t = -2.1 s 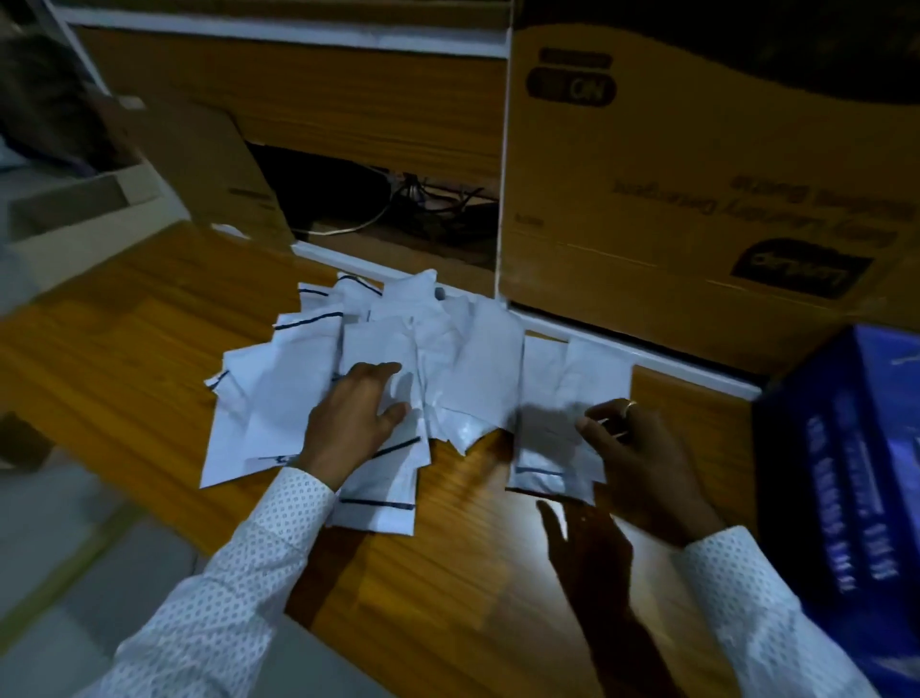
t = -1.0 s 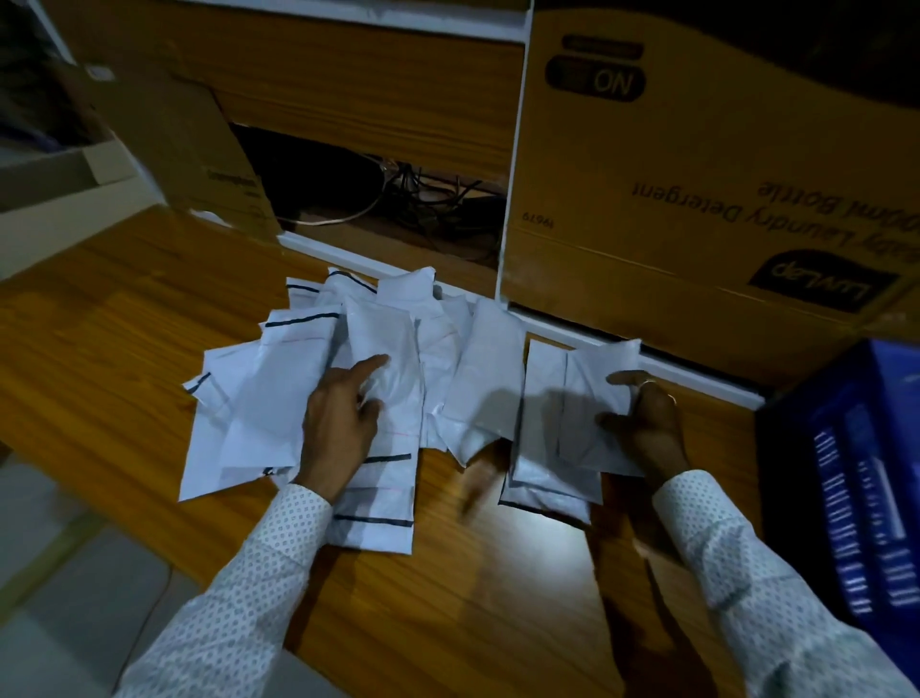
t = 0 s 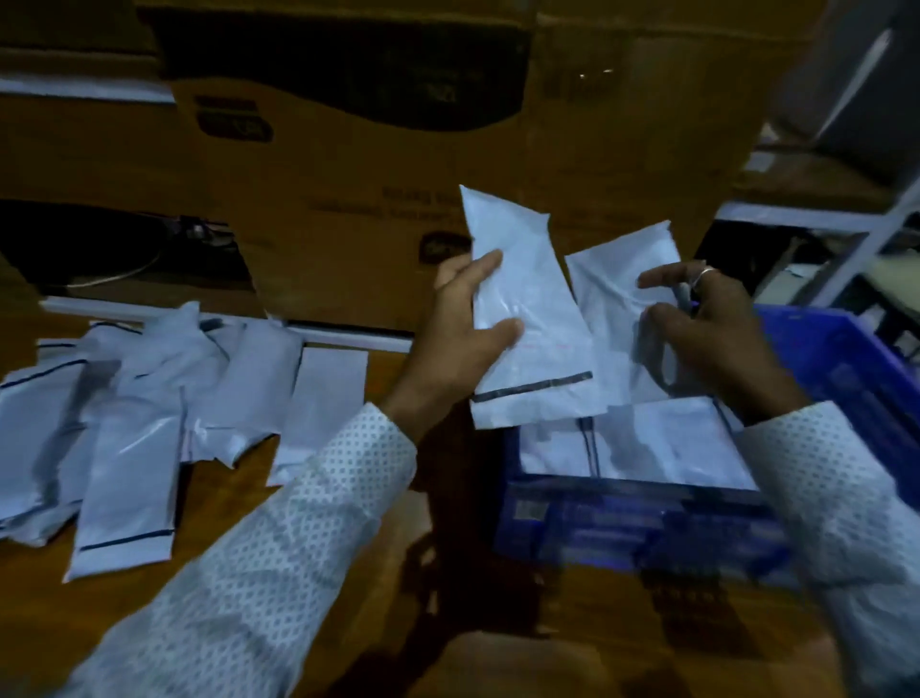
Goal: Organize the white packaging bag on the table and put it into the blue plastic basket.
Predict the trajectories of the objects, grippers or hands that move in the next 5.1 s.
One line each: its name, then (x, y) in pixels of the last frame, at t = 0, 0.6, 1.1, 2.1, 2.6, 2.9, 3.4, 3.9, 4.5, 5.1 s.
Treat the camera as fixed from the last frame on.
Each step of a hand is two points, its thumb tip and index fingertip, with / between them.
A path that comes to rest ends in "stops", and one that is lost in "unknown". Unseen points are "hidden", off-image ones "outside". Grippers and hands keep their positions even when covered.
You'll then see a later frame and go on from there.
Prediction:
white packaging bag: (525, 317) (721, 427) (728, 433) (699, 436) stops
white packaging bag: (632, 317) (794, 422) (797, 453) (759, 432) stops
white packaging bag: (256, 374) (256, 374) (256, 374) (256, 374) (256, 374) (256, 374) (263, 377) (260, 364) (282, 322) (565, 352)
white packaging bag: (325, 403) (325, 403) (325, 403) (325, 403) (325, 403) (325, 403) (327, 406) (324, 404) (383, 345) (663, 326)
left hand: (517, 318)/(494, 254) (722, 439)/(698, 372) (702, 473)/(697, 412) (648, 340)/(637, 306) (324, 348)/(315, 326) (224, 397)/(217, 373) (245, 385)/(251, 348) (244, 368)/(260, 342) (268, 315)/(278, 295) (558, 341)/(557, 296)
right hand: (652, 306)/(641, 282) (813, 418)/(797, 392) (812, 432)/(785, 401) (730, 305)/(722, 309) (439, 329)/(445, 343) (319, 378)/(331, 396) (312, 420)/(347, 391) (332, 411)/(325, 386) (386, 353)/(383, 317) (675, 342)/(677, 291)

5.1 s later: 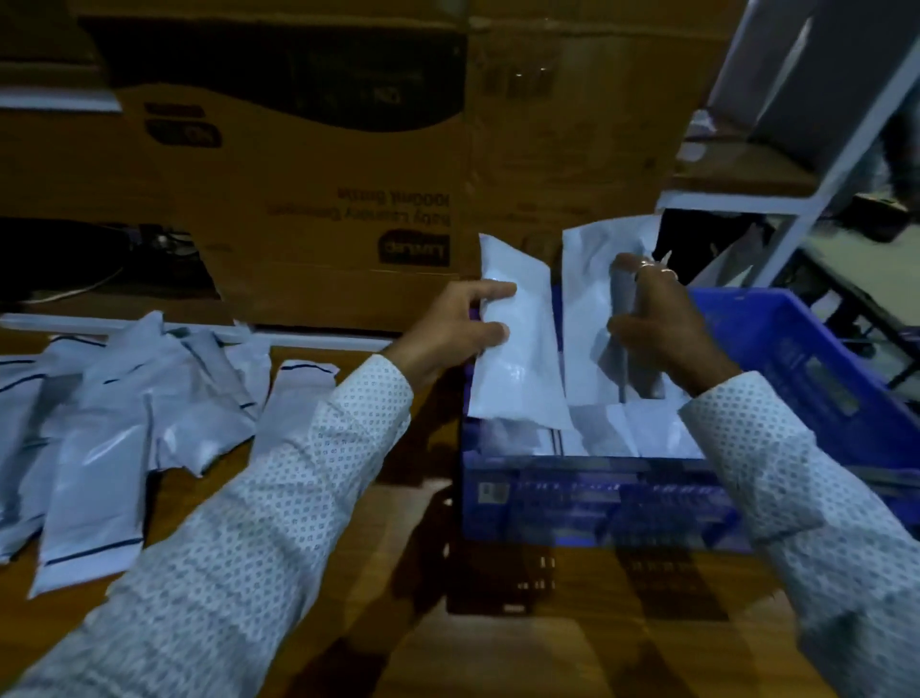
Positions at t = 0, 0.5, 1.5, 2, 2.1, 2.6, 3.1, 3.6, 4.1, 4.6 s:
white packaging bag: (515, 338) (522, 397) (528, 406) (523, 390) stops
white packaging bag: (607, 309) (587, 396) (587, 405) (590, 397) stops
white packaging bag: (98, 489) (98, 489) (98, 489) (98, 489) (98, 489) (98, 489) (110, 487) (116, 492) (128, 439) (283, 331)
white packaging bag: (295, 406) (295, 406) (295, 406) (295, 406) (295, 406) (295, 406) (286, 421) (276, 424) (265, 375) (399, 295)
left hand: (508, 328)/(507, 286) (517, 391)/(519, 369) (518, 399)/(523, 377) (330, 335)/(332, 309) (271, 356)/(272, 331) (137, 419)/(120, 386) (125, 473)/(99, 436) (111, 481)/(81, 436) (120, 420)/(123, 399) (281, 325)/(274, 275)
right hand: (618, 324)/(619, 276) (609, 410)/(607, 371) (578, 426)/(572, 361) (465, 341)/(471, 336) (406, 350)/(411, 345) (264, 412)/(277, 401) (274, 445)/(295, 412) (275, 434)/(278, 409) (278, 406)/(272, 374) (423, 331)/(410, 286)

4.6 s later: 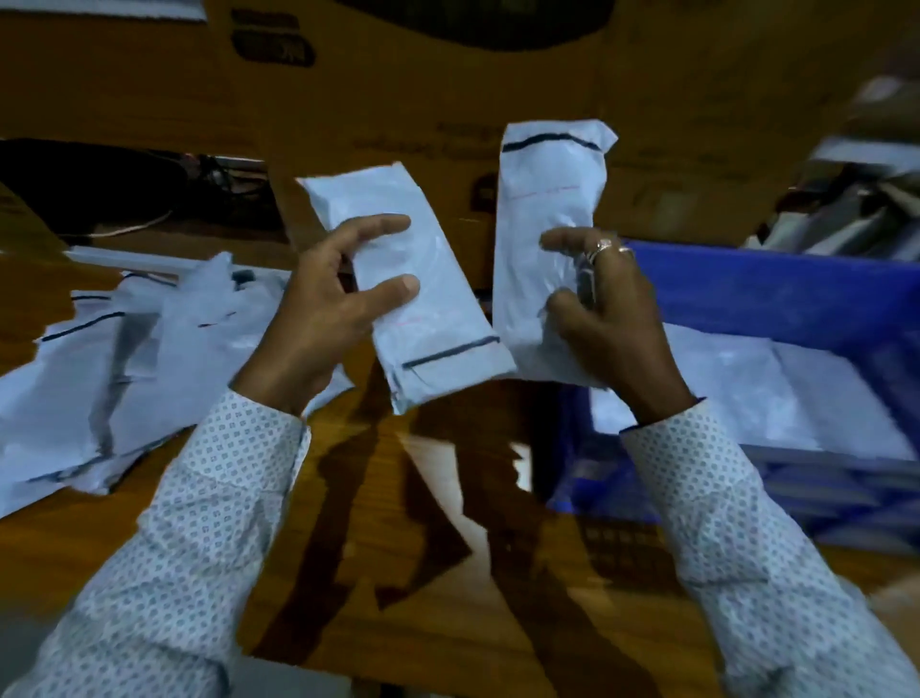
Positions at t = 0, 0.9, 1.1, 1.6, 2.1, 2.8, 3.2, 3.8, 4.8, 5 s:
white packaging bag: (410, 285) (842, 377) (819, 391) (792, 401) (778, 391) stops
white packaging bag: (549, 252) (878, 376) (856, 399) (841, 411) (845, 386) stops
white packaging bag: hidden hidden hidden hidden hidden (198, 380) (198, 380) (212, 361) (225, 283) (317, 256)
white packaging bag: (292, 358) (292, 358) (292, 358) (292, 358) (292, 358) (292, 358) (292, 358) (284, 360) (333, 280) (441, 239)
left hand: (415, 279)/(406, 221) (824, 389)/(838, 370) (806, 399)/(801, 370) (803, 421)/(784, 371) (801, 347)/(785, 316) (437, 321)/(431, 306) (217, 361)/(201, 335) (213, 365)/(161, 326) (231, 298)/(214, 243) (329, 265)/(311, 204)
right hand: (564, 295)/(552, 242) outside outside/(899, 371) (888, 427)/(859, 389) (875, 346)/(878, 317) (544, 324)/(548, 323) (329, 349)/(341, 352) (286, 373)/(311, 336) (315, 298)/(330, 243) (413, 259)/(441, 190)

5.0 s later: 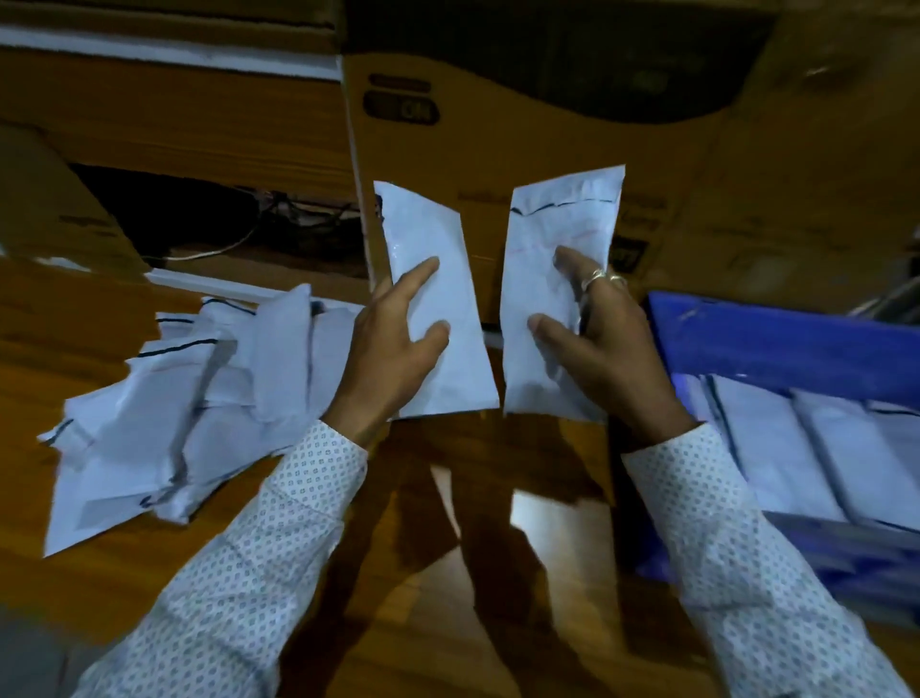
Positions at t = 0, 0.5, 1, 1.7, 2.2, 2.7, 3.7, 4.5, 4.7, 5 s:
white packaging bag: (436, 305) (786, 365) (734, 426) (707, 435) (727, 435) stops
white packaging bag: (558, 295) (903, 364) (799, 448) stops
white packaging bag: (282, 353) (282, 353) (282, 353) (282, 353) (282, 353) (282, 353) (282, 338) (300, 328) (349, 332) (480, 330)
white packaging bag: (333, 360) (333, 360) (333, 360) (333, 360) (333, 360) (341, 366) (356, 379) (395, 336) (444, 311) (587, 302)
left hand: (447, 314)/(434, 256) (780, 350)/(763, 292) (725, 428)/(714, 399) (696, 477)/(697, 422) (738, 372)/(754, 334) (406, 350)/(410, 327) (297, 358)/(309, 337) (256, 342)/(284, 313) (314, 343)/(346, 320) (471, 323)/(477, 310)
right hand: (533, 314)/(561, 249) (871, 371)/(904, 322) (812, 459)/(798, 391) (801, 509)/(746, 418) (824, 372)/(817, 346) (573, 321)/(565, 328) (349, 375)/(367, 341) (405, 346)/(379, 312) (455, 320)/(438, 285) (604, 307)/(596, 271)

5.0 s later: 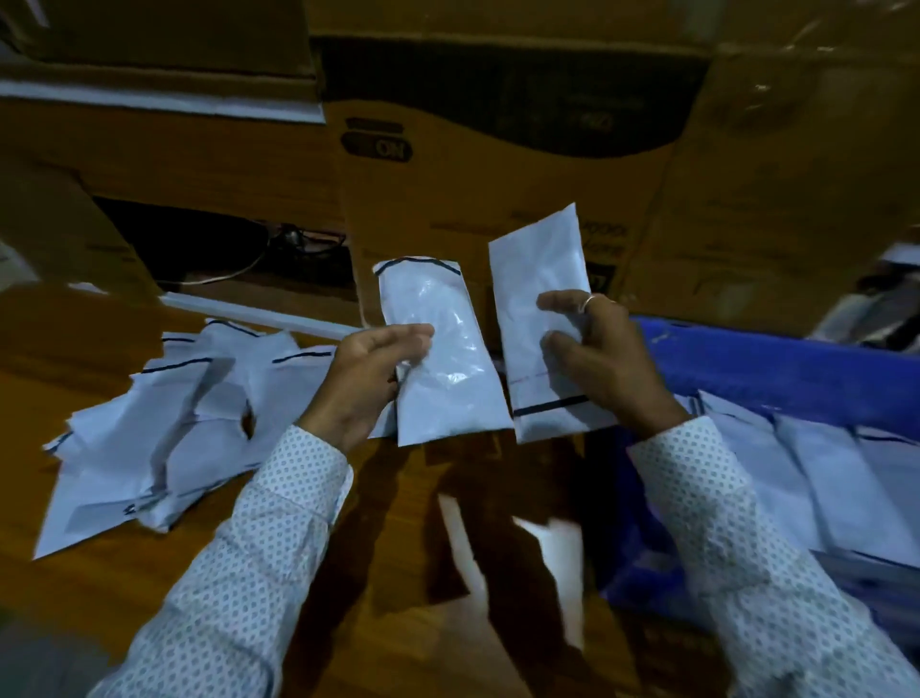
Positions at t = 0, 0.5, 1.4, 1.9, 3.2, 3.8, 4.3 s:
white packaging bag: (440, 350) (755, 364) (871, 492) (872, 495) hidden hidden hidden
white packaging bag: (546, 324) (871, 375) outside outside hidden hidden hidden
left hand: (426, 342)/(434, 331) (749, 377)/(770, 339) (836, 478)/(849, 435) (902, 516)/(869, 452) (290, 404)/(284, 388) (299, 411)/(281, 385) (281, 403)/(271, 376)
right hand: (550, 328)/(545, 294) (883, 377)/(872, 337) outside outside (398, 391)/(401, 402) (343, 410)/(344, 399) (325, 406)/(337, 393)

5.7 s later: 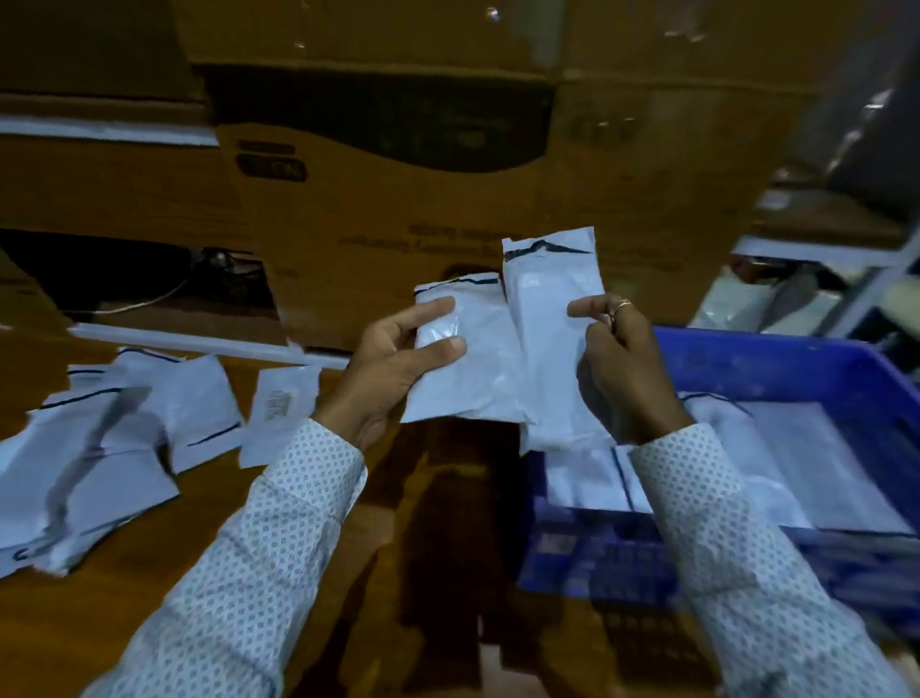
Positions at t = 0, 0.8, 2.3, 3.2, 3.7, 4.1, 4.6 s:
white packaging bag: (467, 350) (639, 440) (566, 465) stops
white packaging bag: (558, 338) (685, 449) (637, 468) stops
white packaging bag: (50, 468) (50, 468) (50, 468) (55, 456) (44, 435) (131, 370) (444, 355)
white packaging bag with barcode label: (279, 413) (279, 413) (279, 413) (279, 413) (267, 409) (287, 346) (575, 324)
left hand: (461, 346)/(455, 304) (583, 440)/(590, 415) (360, 373)/(361, 356) (80, 470)/(41, 422) (55, 431)/(57, 399) (129, 375)/(129, 338) (445, 353)/(438, 305)
right hand: (597, 328)/(570, 309) (677, 447)/(667, 411) (488, 364)/(484, 366) (270, 422)/(300, 393) (272, 400)/(274, 395) (286, 350)/(290, 323) (600, 338)/(590, 287)

